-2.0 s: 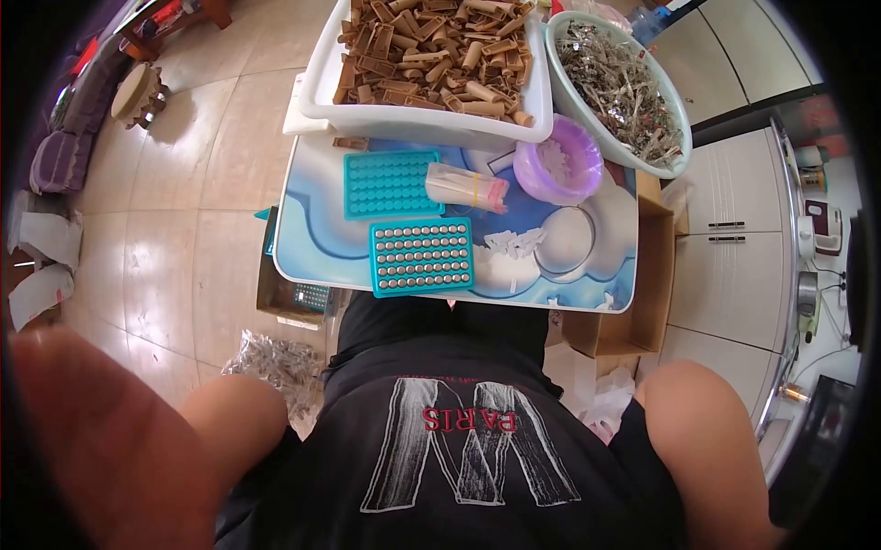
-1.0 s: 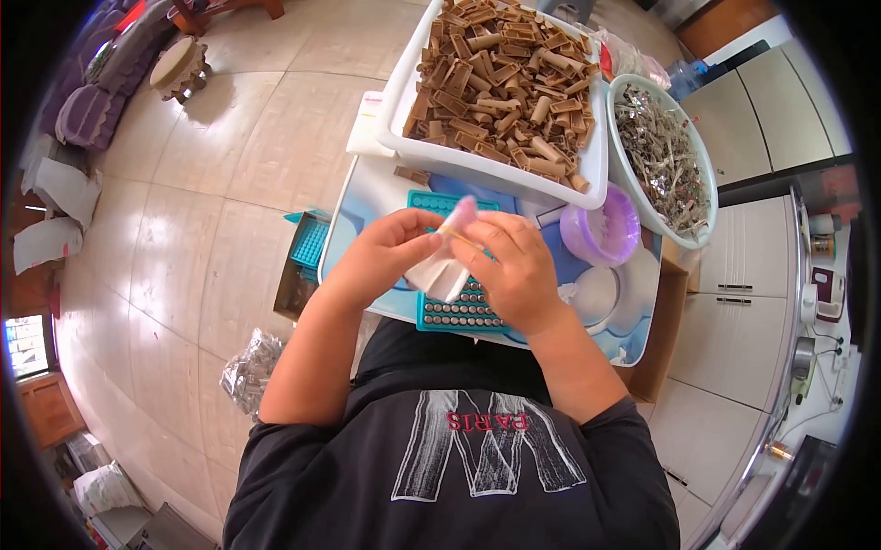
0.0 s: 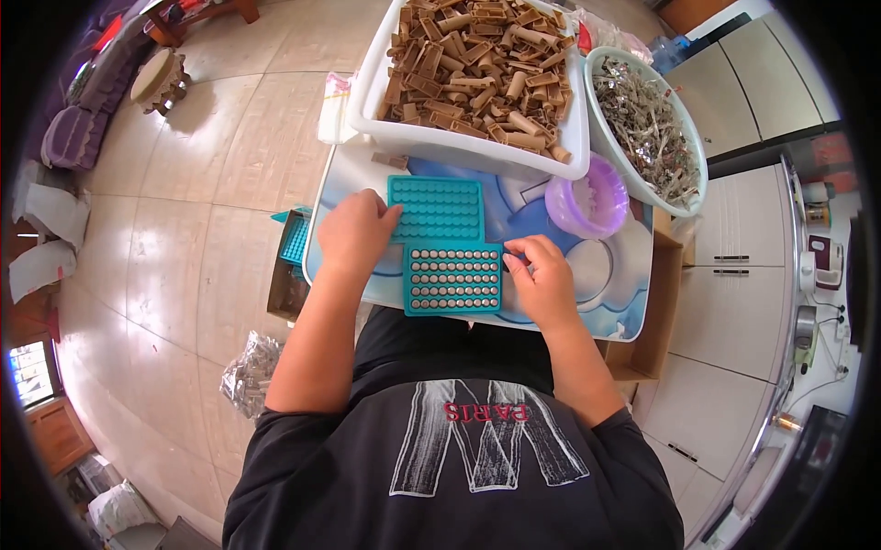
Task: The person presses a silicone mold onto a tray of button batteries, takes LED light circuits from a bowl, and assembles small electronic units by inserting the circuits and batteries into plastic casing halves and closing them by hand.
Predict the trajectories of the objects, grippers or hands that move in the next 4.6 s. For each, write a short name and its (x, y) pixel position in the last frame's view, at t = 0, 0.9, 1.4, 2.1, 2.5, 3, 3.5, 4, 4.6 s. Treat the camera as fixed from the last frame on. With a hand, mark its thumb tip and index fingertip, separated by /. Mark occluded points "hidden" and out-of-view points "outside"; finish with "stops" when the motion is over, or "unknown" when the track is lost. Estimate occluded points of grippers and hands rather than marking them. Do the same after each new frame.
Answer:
teal battery tray: (435, 209) (460, 264) (453, 274) (454, 279) (455, 277) (460, 291) hidden hidden hidden
teal battery tray: (453, 279) (453, 279) hidden hidden (455, 316) (461, 266) (461, 220) (477, 218) (478, 216)
left hand: (397, 208)/(377, 215) (401, 268)/(410, 259) (397, 290)/(408, 278) (416, 315)/(440, 263) (416, 313)/(439, 260) (417, 291)/(431, 256) (433, 213)/(409, 200) (459, 207)/(426, 209) (447, 185)/(424, 192)
right hand: (510, 258)/(512, 246) (500, 293)/(508, 271) (479, 299)/(489, 256) (471, 316)/(485, 259) (473, 320)/(483, 257) (497, 283)/(497, 257) (493, 225)/(505, 209) (508, 222)/(521, 230) (519, 215)/(523, 227)

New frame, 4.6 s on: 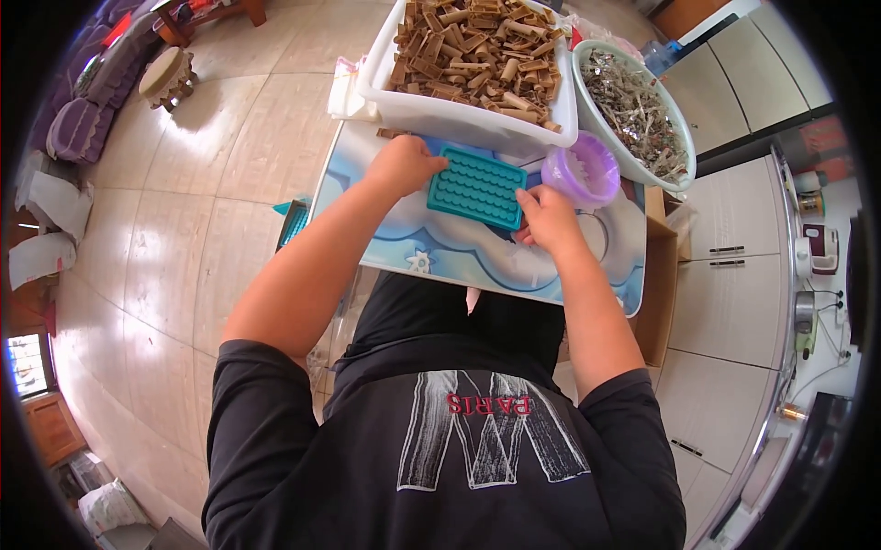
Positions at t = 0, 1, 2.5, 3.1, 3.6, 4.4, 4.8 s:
teal battery tray: (476, 188) (283, 266) hidden hidden hidden hidden hidden
tangled clump of LED circuits: hidden hidden hidden (638, 101) (642, 97) (732, 60) (743, 55)
left hand: (447, 163)/(425, 171) (255, 269)/(258, 261) (396, 202)/(401, 192) (405, 204)/(412, 196) stops
right hand: (516, 191)/(520, 205) (538, 262)/(537, 245) (649, 112)/(664, 94) (634, 106)/(633, 89) (643, 100)/(643, 82) (754, 37)/(755, 32) unknown

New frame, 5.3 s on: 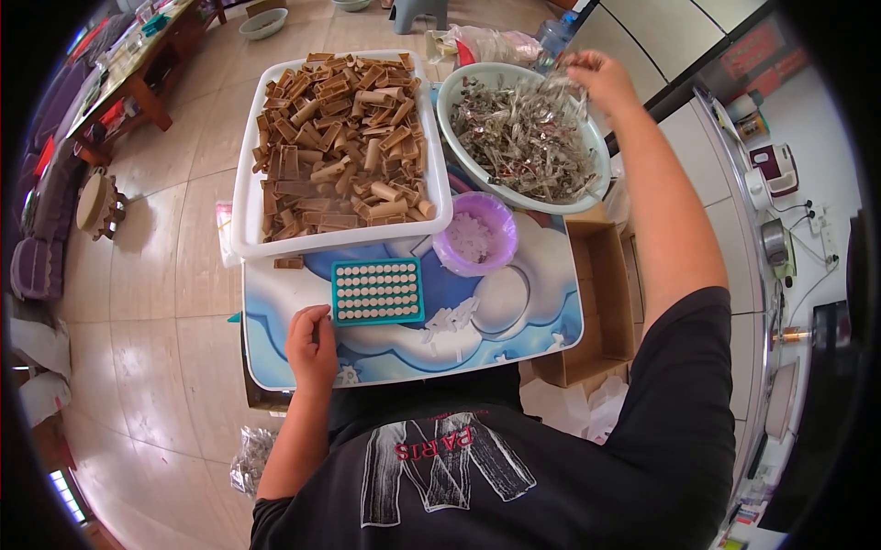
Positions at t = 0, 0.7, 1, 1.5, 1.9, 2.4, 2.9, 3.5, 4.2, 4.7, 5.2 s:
tangled bunch of LED circuits: hidden hidden hidden (537, 113) (614, 37) (690, 26) (766, 81) (552, 285) (524, 286) (528, 272) (521, 279)
left hand: (322, 319)/(325, 311) (323, 319)/(326, 311) (323, 320)/(327, 312) (323, 319)/(327, 311) (323, 319)/(327, 311) (323, 316)/(327, 309) (323, 315)/(327, 307) (322, 315)/(325, 306) (460, 337)/(474, 316) (497, 312)/(499, 301) (489, 299)/(491, 280)
right hand: (568, 66)/(566, 59) (554, 81)/(550, 66) (515, 115)/(533, 80) (541, 99)/(539, 85) (628, 18)/(627, 9) outside unknown

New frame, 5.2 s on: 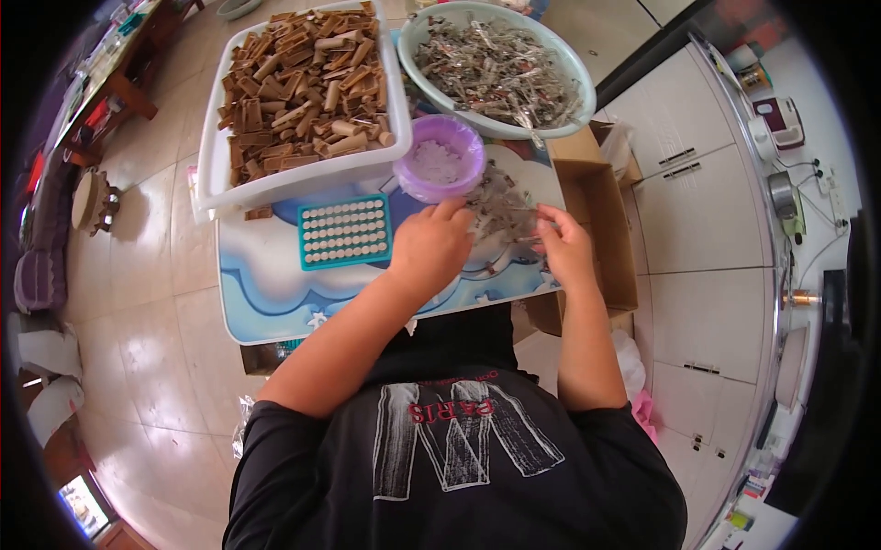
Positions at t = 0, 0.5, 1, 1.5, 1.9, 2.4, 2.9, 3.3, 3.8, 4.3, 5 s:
tangled bunch of LED circuits: (501, 213) (478, 214) stops
left hand: (466, 235)/(466, 214) (345, 244)/(347, 232) (215, 204)/(210, 196) (189, 208)/(180, 204) (289, 248)/(285, 236) (273, 242)/(270, 231) (273, 56)/(262, 37) (286, 6)/outside (307, 25)/(304, 24) (298, 75)/(301, 66) (299, 154)/(293, 68)
right hand: (537, 222)/(533, 207) (546, 219)/(541, 210) (453, 258)/(447, 252) (417, 277)/(413, 272) (430, 326)/(431, 323) (524, 370)/(529, 364) (513, 323)/(518, 321) (439, 56)/(441, 28) (298, 28)/(319, 13) (289, 48)/(298, 50) (342, 137)/(314, 67)

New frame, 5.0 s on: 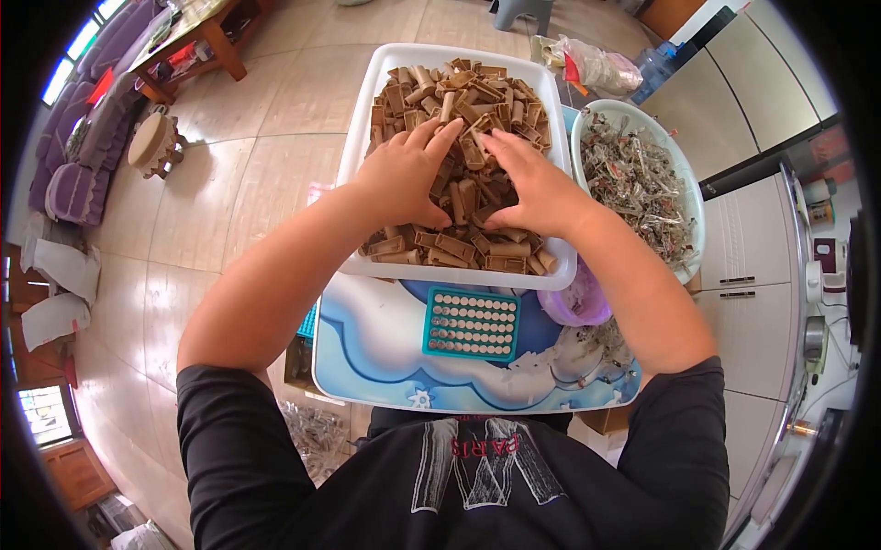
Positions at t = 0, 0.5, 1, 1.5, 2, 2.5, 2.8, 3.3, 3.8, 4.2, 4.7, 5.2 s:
handful of brown plastic casing halves: (465, 172) (464, 172) (466, 155) (470, 148) (337, 335) (367, 312) (365, 308) (378, 308) (370, 313) stops
left hand: (440, 224)/(454, 122) (467, 126)/(456, 117) (452, 100)/(467, 110) (447, 78)/(470, 92) (307, 298)/(335, 277) (354, 302)/(352, 280) (347, 308)/(341, 271) (382, 337)/(381, 304) (366, 342)/(339, 306) (394, 358)/(346, 304) (391, 354)/(345, 289) (445, 390)/(409, 331)
right hand: (491, 224)/(482, 135) (465, 217)/(472, 125) (455, 194)/(463, 111) (463, 187)/(467, 101) (349, 356)/(317, 317) (361, 341)/(360, 302) (360, 348)/(364, 300) (487, 241)/(482, 218) (476, 240)/(488, 223) (410, 330)/(413, 300) (446, 380)/(436, 354) (630, 352)/(640, 344)

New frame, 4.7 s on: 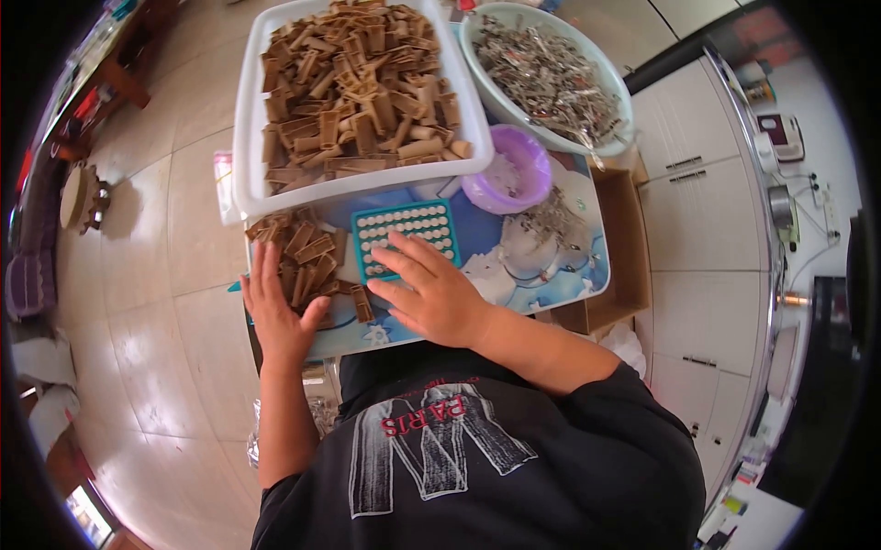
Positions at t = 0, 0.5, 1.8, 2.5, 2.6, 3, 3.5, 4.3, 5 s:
LED circuit with coiled wire: hidden hidden (543, 243) (425, 325) (424, 328) (481, 339) (471, 333) (479, 339) (464, 337)
left hand: (333, 297)/(271, 245) (392, 312)/(336, 258) (524, 257)/(522, 233) (441, 324)/(434, 318) (440, 325)/(434, 319) (465, 351)/(456, 342) (465, 337)/(471, 332) (467, 336)/(475, 333) (455, 330)/(468, 334)
right hand: (398, 309)/(375, 280) (586, 235)/(595, 225) (559, 283)/(567, 266) (456, 379)/(440, 347) (453, 385)/(437, 362) (515, 308)/(514, 291) (483, 327)/(479, 311) (498, 343)/(504, 334) (500, 312)/(501, 308)

